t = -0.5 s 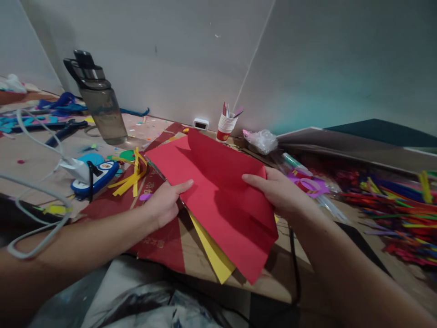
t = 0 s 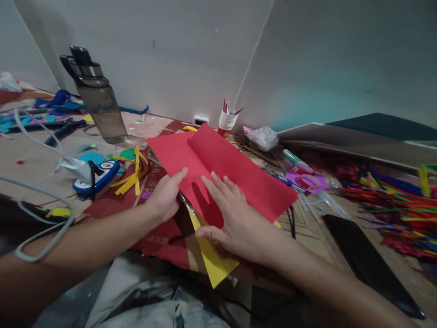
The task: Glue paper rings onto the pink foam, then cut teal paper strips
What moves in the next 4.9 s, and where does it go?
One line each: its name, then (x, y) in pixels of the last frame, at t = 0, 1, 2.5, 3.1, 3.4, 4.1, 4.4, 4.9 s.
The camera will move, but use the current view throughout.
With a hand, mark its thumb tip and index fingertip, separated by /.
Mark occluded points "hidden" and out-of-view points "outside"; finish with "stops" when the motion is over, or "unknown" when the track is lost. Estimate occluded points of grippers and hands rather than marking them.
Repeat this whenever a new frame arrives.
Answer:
stack of colored paper sheets: (218, 178) (221, 176) (225, 175) (228, 177) (227, 176) (228, 171) (231, 170) (244, 153)
yellow paper sheet: (217, 260) (217, 259) (226, 265) (221, 250) (220, 234) (223, 238) (217, 221) (220, 217)
clear plastic packet of green paper: (193, 211) (207, 218) (214, 209) (206, 182) (205, 167) (206, 167) (208, 168) (212, 169)
left hand: (191, 167)/(194, 165) (196, 188)/(199, 178) (200, 183)/(207, 177) (211, 205)/(213, 168) (208, 193)/(207, 169) (212, 189)/(211, 170) (204, 194)/(204, 175) (200, 194)/(202, 175)
right hand: (204, 221)/(207, 177) (218, 204)/(215, 177) (232, 190)/(226, 171) (216, 217)/(215, 194) (228, 194)/(228, 206) (227, 203)/(223, 200) (248, 185)/(253, 196) (272, 173)/(277, 184)

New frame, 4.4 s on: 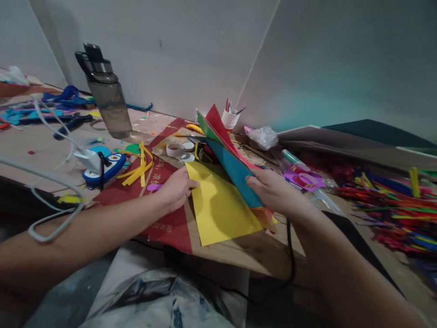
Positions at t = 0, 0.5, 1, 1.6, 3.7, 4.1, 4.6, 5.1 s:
stack of colored paper sheets: (232, 164) (245, 148) (230, 162) (227, 157) (240, 160) (222, 168) (207, 171) (213, 180)
yellow paper sheet: (218, 208) (222, 205) (225, 230) stops
clear plastic packet of green paper: (211, 162) (215, 162) (219, 163) (221, 185) (193, 152) (181, 139) (223, 230) (196, 175)
left hand: (206, 186)/(207, 169) (202, 186)/(204, 169) (226, 162)/(231, 171) (216, 182)/(220, 172) (195, 139)/(206, 140) (202, 156)/(207, 148) (197, 142)/(216, 153) (209, 153)/(214, 154)
right hand: (248, 178)/(252, 188) (270, 166)/(275, 176) (238, 178)/(236, 188) (254, 173)/(235, 161) (270, 159)/(261, 152) (246, 167)/(253, 150) (206, 177)/(216, 156) (205, 170)/(201, 162)

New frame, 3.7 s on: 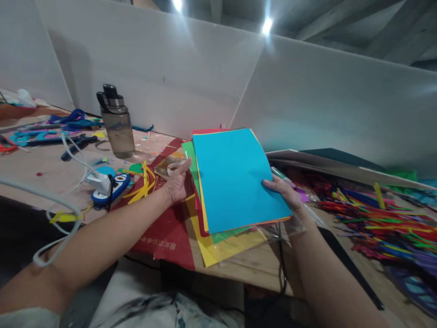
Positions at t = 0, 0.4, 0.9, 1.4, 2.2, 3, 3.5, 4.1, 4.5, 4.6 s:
stack of colored paper sheets: (236, 180) (221, 187) (208, 190) (214, 199) (214, 197) (224, 193) (226, 191) (213, 195) (218, 198) (218, 198)
clear plastic packet of green paper: (195, 173) (184, 162) (224, 246) (199, 194) (200, 209) (207, 198) (211, 191) (241, 195) (258, 192) (260, 192)
left hand: (198, 163)/(206, 163) (203, 177)/(207, 170) (200, 166)/(215, 175) (210, 175)/(214, 175) (205, 179)/(211, 183) (199, 183)/(209, 180) (207, 188)/(216, 185) (209, 192)/(212, 184) (211, 185)/(210, 180) (211, 185)/(211, 180)
right hand: (261, 179)/(253, 172) (242, 186)/(246, 170) (208, 197)/(215, 177) (208, 191)/(202, 182) (214, 189)/(211, 174) (230, 195)/(221, 169) (210, 201)/(216, 185) (236, 191)/(227, 184) (259, 188)/(249, 178) (262, 188)/(252, 177)

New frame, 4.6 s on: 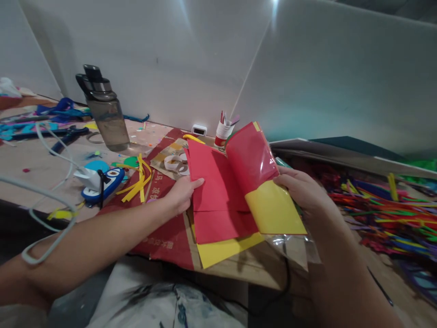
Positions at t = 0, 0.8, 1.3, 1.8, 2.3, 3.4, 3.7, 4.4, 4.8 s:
stack of colored paper sheets: (218, 193) (223, 195) (224, 189) (283, 164) (243, 183) (278, 155) (273, 156) (225, 235) (228, 227)
clear plastic packet of green paper: (264, 187) (273, 183) (206, 186) (217, 185) (160, 114) (197, 153) (205, 149) (216, 162) (242, 82)
left hand: (210, 179)/(210, 174) (214, 177)/(208, 163) (219, 176)/(221, 177) (205, 167)/(206, 159) (136, 116)/(128, 105) (169, 134)/(170, 125) (160, 131)/(165, 129) (182, 145)/(187, 136) (193, 116)/(197, 98)
right hand: (267, 183)/(256, 170) (276, 183)/(263, 168) (227, 196)/(217, 184) (301, 176)/(301, 149) (258, 192)/(251, 164) (285, 171)/(283, 147) (273, 164)/(273, 140) (273, 174)/(254, 171) (255, 176)/(256, 164)

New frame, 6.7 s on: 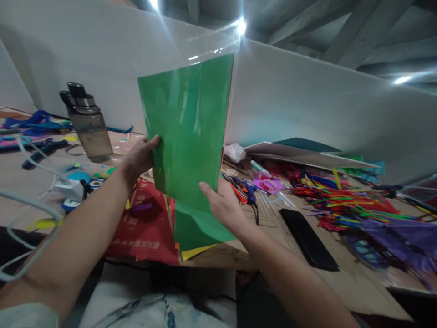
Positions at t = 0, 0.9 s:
clear plastic packet of green paper: (190, 129) (206, 159)
left hand: (161, 139)/(167, 136) (173, 156)/(181, 155)
right hand: (199, 183)/(191, 175) (218, 189)/(218, 178)

